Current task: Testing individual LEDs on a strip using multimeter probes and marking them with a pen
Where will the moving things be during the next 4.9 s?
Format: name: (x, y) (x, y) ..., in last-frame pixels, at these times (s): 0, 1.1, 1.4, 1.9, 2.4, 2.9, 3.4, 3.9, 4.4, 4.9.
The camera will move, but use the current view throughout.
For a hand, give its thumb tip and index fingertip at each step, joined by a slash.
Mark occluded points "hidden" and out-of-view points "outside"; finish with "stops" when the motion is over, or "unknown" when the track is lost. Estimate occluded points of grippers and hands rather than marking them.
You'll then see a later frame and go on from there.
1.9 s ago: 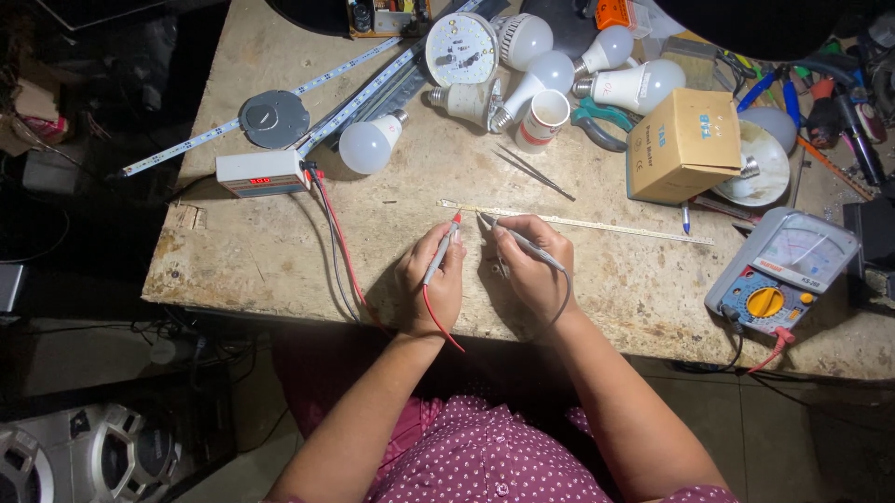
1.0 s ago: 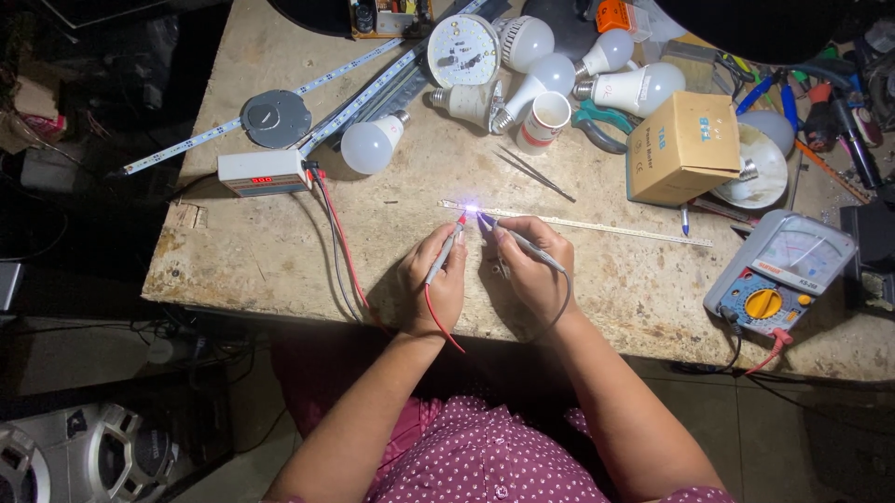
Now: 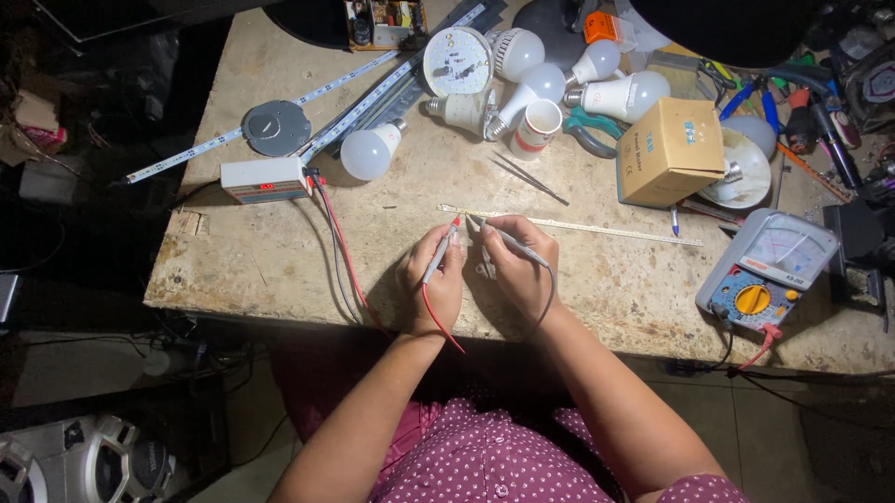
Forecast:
red-tipped test probe: (441, 250) (436, 248) (438, 250) (438, 249) (436, 250) (438, 254) (400, 243) stops
black-tipped test probe: (510, 242) (504, 241) (505, 243) (505, 242) (504, 242) (510, 252) (493, 266) (493, 266) (507, 251) (523, 237)
white pen with red end: (712, 212) (712, 212) (712, 212) (712, 212) (712, 212) (712, 212) (712, 212) (698, 222) (680, 235) (656, 252)
left hand: (451, 239)/(447, 226) (449, 240)/(447, 227) (451, 240)/(449, 227) (450, 239)/(447, 227) (448, 241)/(446, 228) (449, 243)/(447, 227) (404, 248)/(411, 236) (448, 279)/(457, 254) (525, 298)/(517, 276) (525, 273)/(529, 251)
right hand: (488, 230)/(486, 223) (482, 232)/(480, 224) (483, 233)/(481, 224) (484, 233)/(480, 223) (484, 233)/(481, 223) (494, 238)/(493, 230) (578, 232)/(569, 211) (681, 216)/(683, 222) (692, 219)/(688, 225) (667, 264)/(676, 257)

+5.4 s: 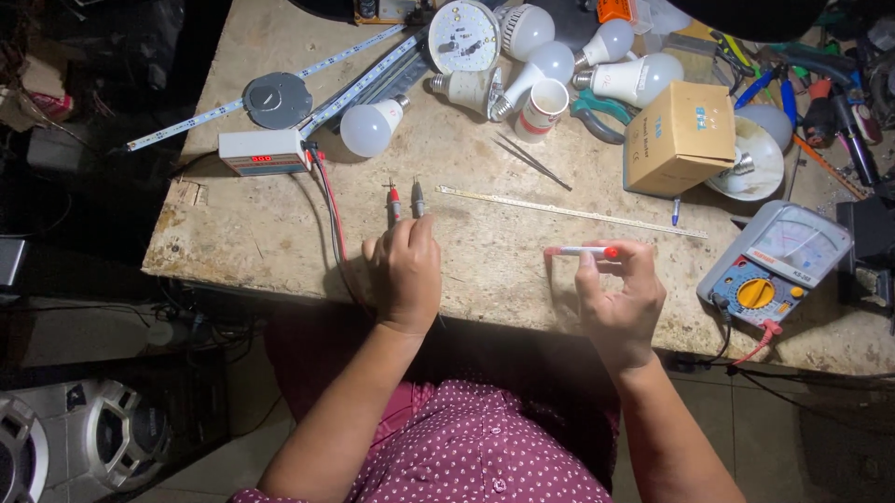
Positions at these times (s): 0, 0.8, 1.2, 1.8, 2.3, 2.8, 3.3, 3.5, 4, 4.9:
white pen with red end: (586, 251) (530, 238) (637, 157) (511, 196) (510, 195) (496, 194) (496, 192) (495, 193) (486, 191) (547, 232)
translucent pink pen cap: (555, 251) (476, 268) (361, 210) (469, 244) (467, 243) (464, 244) (464, 243) (463, 244) (462, 244) (457, 239)
left hand: (422, 235)/(430, 220) (482, 280)/(468, 280) (366, 218)/(368, 221) (471, 254)/(459, 245) (469, 254)/(457, 244) (465, 253)/(455, 243) (464, 252)/(453, 245) (464, 253)/(453, 246) (464, 252)/(453, 245) (460, 248)/(452, 237)
right hand: (585, 254)/(601, 249) (499, 244)/(484, 249) (602, 148)/(593, 148) (479, 196)/(484, 191) (479, 194)/(483, 190) (464, 197)/(468, 194) (468, 195)/(471, 194) (463, 194)/(466, 192) (457, 195)/(461, 189) (509, 228)/(511, 227)

